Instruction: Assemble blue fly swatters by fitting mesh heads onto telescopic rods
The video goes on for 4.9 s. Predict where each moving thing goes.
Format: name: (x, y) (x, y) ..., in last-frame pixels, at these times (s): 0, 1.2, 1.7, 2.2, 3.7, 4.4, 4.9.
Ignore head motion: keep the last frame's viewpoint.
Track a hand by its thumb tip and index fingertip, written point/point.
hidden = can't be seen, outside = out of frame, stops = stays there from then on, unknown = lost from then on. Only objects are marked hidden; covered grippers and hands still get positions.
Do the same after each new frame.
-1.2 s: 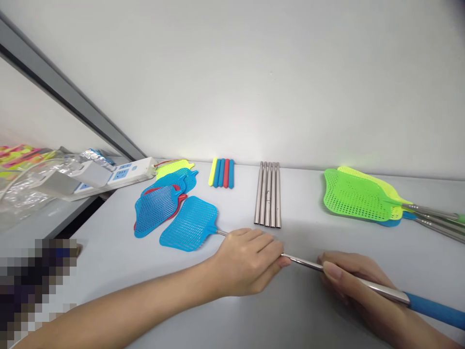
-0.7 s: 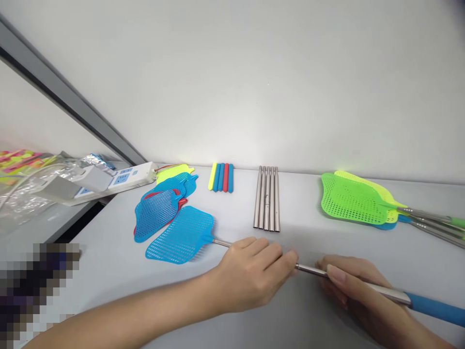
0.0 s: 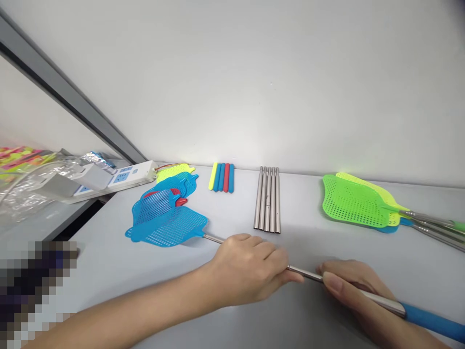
blue fly swatter with telescopic rod: (292, 269) (297, 265) (299, 269) (295, 263) (298, 275) (291, 262) (290, 259)
left hand: (300, 279)/(274, 269) (295, 270)/(290, 257) (303, 276)/(285, 262) (301, 273)/(273, 260) (305, 281)/(282, 267) (297, 272)/(268, 257) (286, 264)/(259, 253)
right hand: (322, 273)/(347, 312) (318, 272)/(342, 306) (314, 273)/(334, 307) (312, 268)/(343, 300) (310, 279)/(332, 310) (315, 274)/(351, 297) (317, 271)/(350, 296)

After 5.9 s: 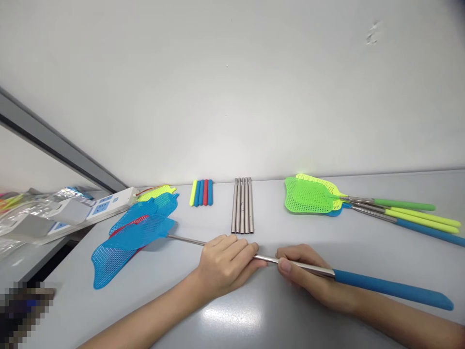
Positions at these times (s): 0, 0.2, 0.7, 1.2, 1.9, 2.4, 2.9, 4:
blue fly swatter with telescopic rod: (262, 258) (260, 254) (258, 253) (253, 250) (250, 245) (253, 242) (234, 270) (253, 281)
left hand: (263, 262)/(254, 254) (262, 259)/(251, 252) (258, 259)/(240, 252) (252, 254)/(234, 248) (251, 249)/(234, 246) (254, 249)/(238, 247) (242, 279)/(224, 277) (250, 290)/(240, 290)
right hand: (276, 261)/(298, 285) (275, 255)/(297, 284) (277, 254)/(305, 274) (280, 252)/(307, 271) (287, 248)/(308, 270) (289, 244)/(311, 268) (292, 269)/(311, 301) (300, 281)/(313, 313)

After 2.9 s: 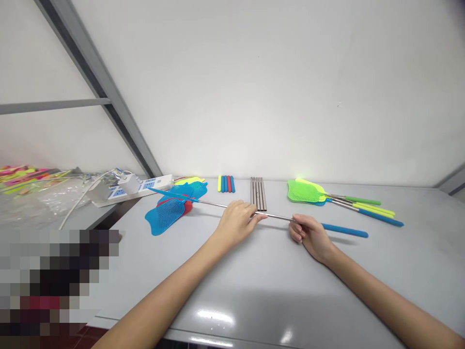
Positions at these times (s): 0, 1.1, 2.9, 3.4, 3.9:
blue fly swatter with telescopic rod: (260, 214) (272, 220) (266, 217) (265, 218) (263, 220)
left hand: (267, 215)/(253, 220) (271, 223)/(262, 229) unknown
right hand: (295, 213)/(304, 229) (299, 217)/(306, 233) (298, 215)/(303, 229) (297, 218)/(301, 233) (293, 218)/(297, 240)

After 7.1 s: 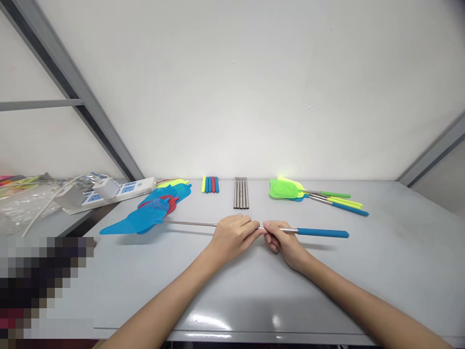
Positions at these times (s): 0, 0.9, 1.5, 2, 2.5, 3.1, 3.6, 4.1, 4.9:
left hand: (261, 231)/(252, 232) (261, 230)/(252, 231) (260, 230)/(252, 232) (261, 230)/(252, 232) (259, 229)/(251, 231) (258, 228)/(249, 230) (258, 228)/(250, 231) (258, 228)/(251, 230) (261, 332)/(295, 330)
right hand: (264, 222)/(270, 242) (265, 220)/(274, 240) (265, 220)/(274, 241) (265, 221)/(272, 240) (264, 221)/(268, 235) (262, 220)/(269, 234) (263, 220)/(269, 236) (264, 219)/(269, 237) (264, 218)/(264, 234)

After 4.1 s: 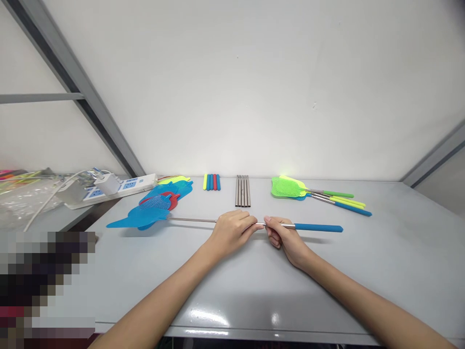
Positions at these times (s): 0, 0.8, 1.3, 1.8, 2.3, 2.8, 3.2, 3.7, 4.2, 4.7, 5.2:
left hand: (260, 226)/(253, 228) (265, 330)/(299, 329) unknown

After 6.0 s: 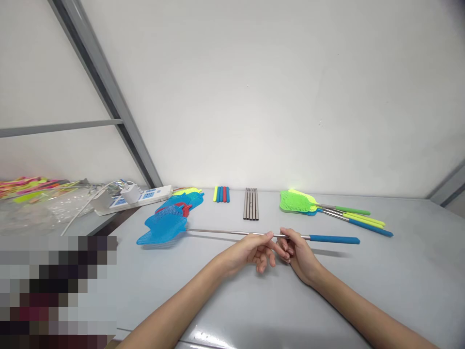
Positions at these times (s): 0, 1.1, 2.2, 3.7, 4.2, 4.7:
left hand: (271, 232)/(285, 256) (273, 237)/(275, 242) (277, 240)/(271, 247) (273, 240)/(250, 243) (274, 239)/(252, 243) (273, 244)/(268, 244)
right hand: (282, 228)/(290, 250) (278, 229)/(282, 250) (275, 232)/(281, 256) (273, 232)/(282, 254) (280, 233)/(289, 256) (280, 233)/(282, 259)

